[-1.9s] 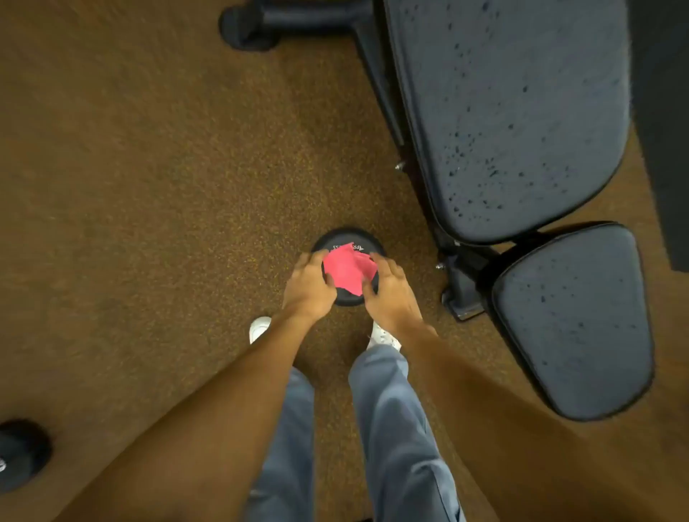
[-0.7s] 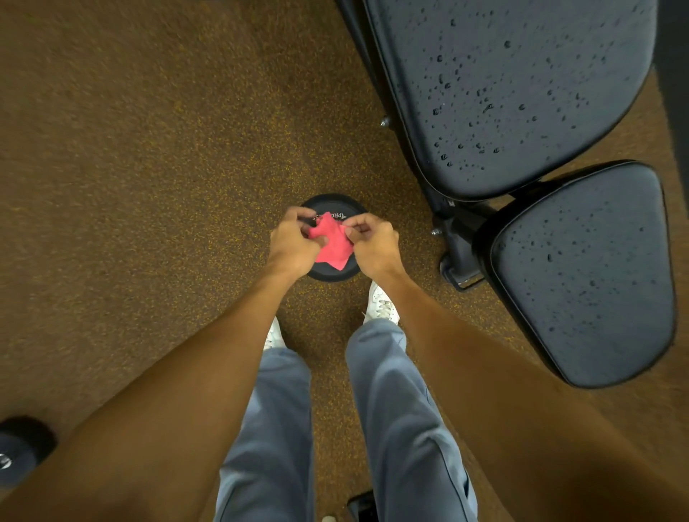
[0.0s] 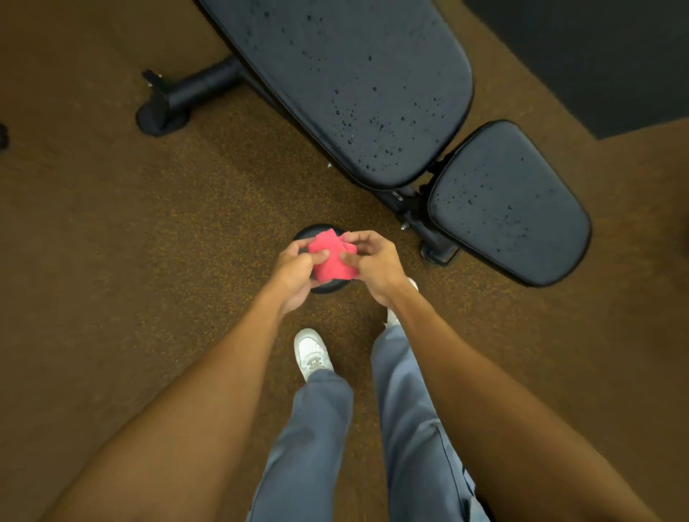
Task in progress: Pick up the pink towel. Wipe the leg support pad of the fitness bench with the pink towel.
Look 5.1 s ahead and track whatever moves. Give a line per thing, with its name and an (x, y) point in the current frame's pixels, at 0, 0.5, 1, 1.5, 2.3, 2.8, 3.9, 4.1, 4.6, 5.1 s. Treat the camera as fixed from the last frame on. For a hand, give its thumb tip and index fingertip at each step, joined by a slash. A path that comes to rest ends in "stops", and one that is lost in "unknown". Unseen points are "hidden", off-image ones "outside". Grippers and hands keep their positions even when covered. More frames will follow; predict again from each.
pink towel: (333, 256) (412, 272) (531, 284) (562, 272) (543, 266) (539, 266) (537, 265) (530, 274) (529, 268) (534, 266)
left hand: (328, 257)/(322, 243) (412, 271)/(408, 258) (516, 275)/(514, 262) (541, 241)/(554, 241) (523, 216)/(530, 196) (523, 216)/(530, 197) (526, 206)/(530, 185) (526, 206)/(531, 185) (525, 204)/(529, 181) (524, 200)/(529, 176)
right hand: (339, 259)/(344, 243) (427, 274)/(437, 255) (536, 287)/(563, 267) (548, 283)/(570, 261) (536, 269)/(550, 250) (531, 266)/(546, 243) (529, 262)/(547, 242) (519, 273)/(539, 253) (520, 268)/(537, 245) (527, 269)/(541, 243)

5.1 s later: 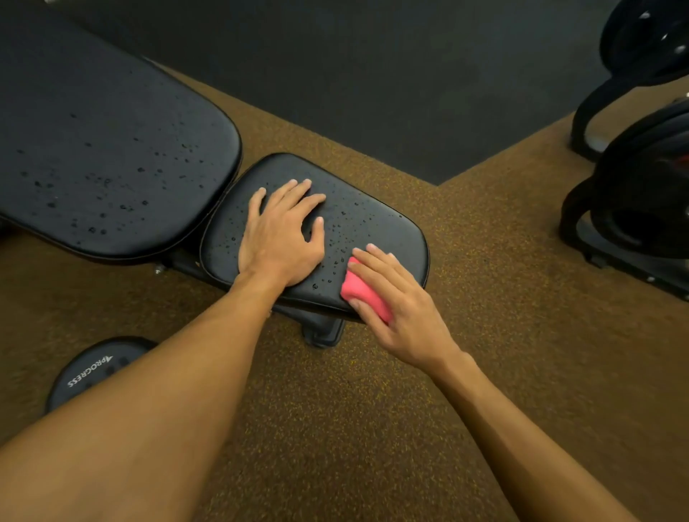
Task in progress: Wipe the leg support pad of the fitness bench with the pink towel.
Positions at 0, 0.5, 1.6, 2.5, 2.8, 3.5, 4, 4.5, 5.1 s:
pink towel: (363, 290) (376, 286) (354, 253) (363, 279) (336, 265) (330, 288) (343, 277) (342, 264) (353, 257)
left hand: (319, 217)/(317, 193) (318, 217)/(319, 194) (311, 215)/(316, 193) (306, 214)/(315, 195) (308, 215)/(315, 194) (294, 207)/(294, 182) stops
right hand: (355, 296)/(357, 257) (368, 292)/(367, 256) (347, 254)/(351, 222) (356, 283)/(355, 245) (327, 267)/(331, 234) (326, 294)/(319, 254) (336, 279)/(332, 243) (336, 267)/(334, 232) (350, 257)/(357, 227)

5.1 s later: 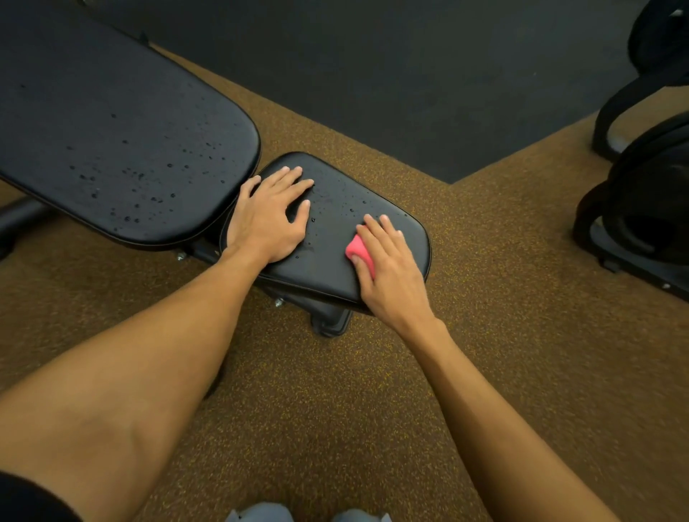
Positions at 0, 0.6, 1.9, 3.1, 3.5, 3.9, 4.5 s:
pink towel: (360, 252) (384, 245) (378, 228) (390, 220) (381, 232) (360, 228) (372, 220)
right hand: (356, 252)/(364, 224) (380, 245)/(391, 220) (372, 227)/(377, 201) (384, 219)/(392, 195) (376, 232)/(379, 205) (354, 230)/(354, 199) (366, 220)/(370, 193)

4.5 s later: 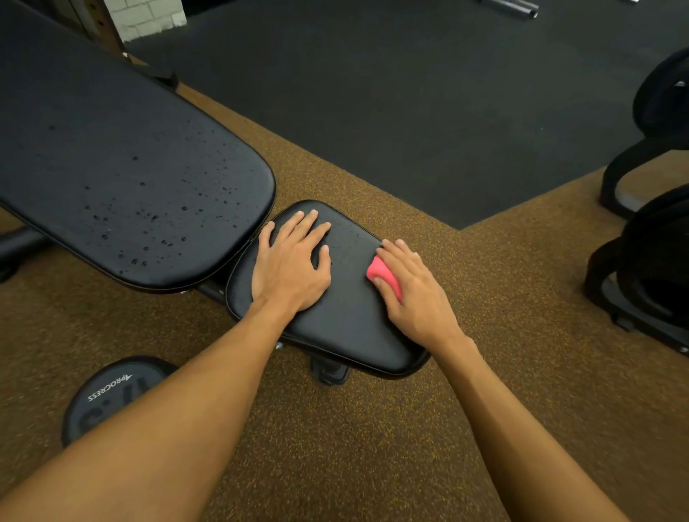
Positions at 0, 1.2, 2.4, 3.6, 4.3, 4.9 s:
pink towel: (383, 274) (370, 260) (337, 237) (349, 253) (336, 267) (344, 283)
left hand: (323, 246)/(323, 221) (300, 246)/(298, 221) stops
right hand: (377, 275)/(382, 246) (365, 260)/(376, 234) (333, 238)/(340, 214) (345, 255)/(349, 227) (331, 266)/(335, 237) (337, 284)/(340, 253)

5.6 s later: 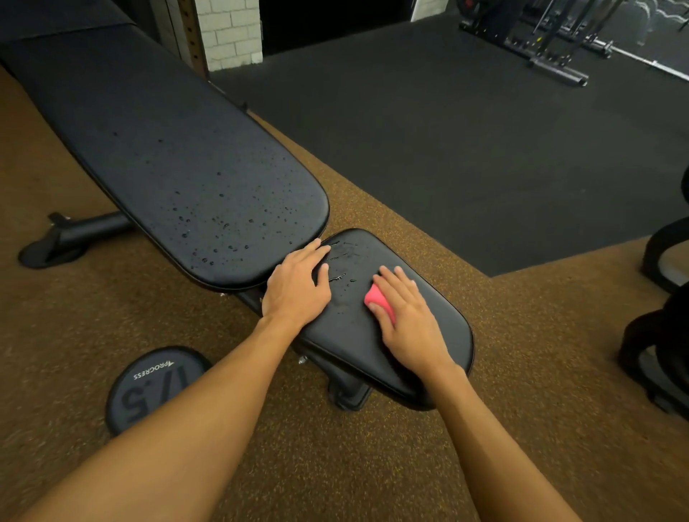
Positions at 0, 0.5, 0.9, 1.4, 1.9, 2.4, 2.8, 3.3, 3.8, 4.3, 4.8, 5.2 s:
pink towel: (378, 300) (365, 294) (364, 299) (374, 281) (392, 278) (383, 268) (371, 268) (374, 271) (354, 244) (359, 244) (357, 246) (349, 253)
left hand: (323, 264)/(324, 244) (322, 264)/(324, 246) (321, 265)/(324, 248) (322, 264)/(323, 245) (332, 260)/(327, 242) (330, 259)/(326, 239) (329, 260)/(326, 240) (326, 259)/(324, 241) (322, 263)/(316, 246) stops
right hand: (373, 301)/(378, 273) (361, 295)/(368, 268) (360, 301)/(365, 272) (371, 282)/(381, 259) (388, 279)/(396, 256) (378, 268)/(386, 244) (367, 270)/(369, 244) (369, 274)/(375, 249) (351, 245)/(352, 224) (353, 243)/(352, 228) (352, 247)/(354, 228) (344, 253)/(344, 231)

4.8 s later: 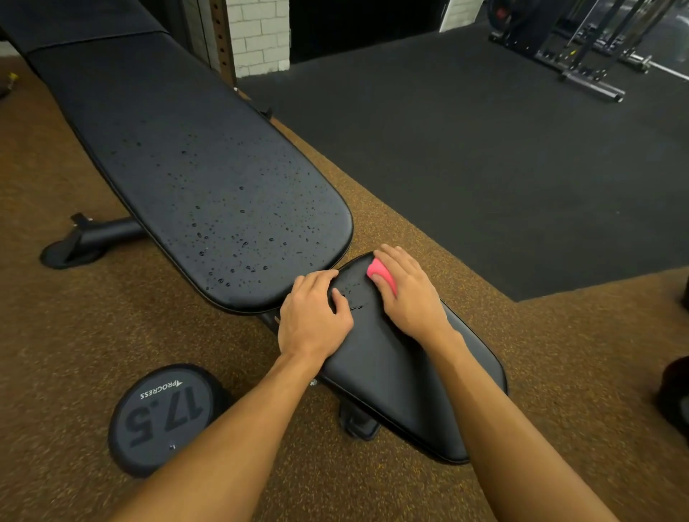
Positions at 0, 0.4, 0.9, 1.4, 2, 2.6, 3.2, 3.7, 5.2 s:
pink towel: (381, 272) (373, 279) (369, 273) (382, 288) (363, 249) (378, 251) (427, 286) (461, 319) (497, 359)
right hand: (376, 273)/(379, 252) (368, 280)/(368, 255) (365, 273)/(366, 252) (378, 291)/(383, 265) (365, 246)/(373, 263) (368, 243)/(370, 254) (419, 268)/(418, 291) (452, 302)/(459, 332) (492, 339)/(482, 347)

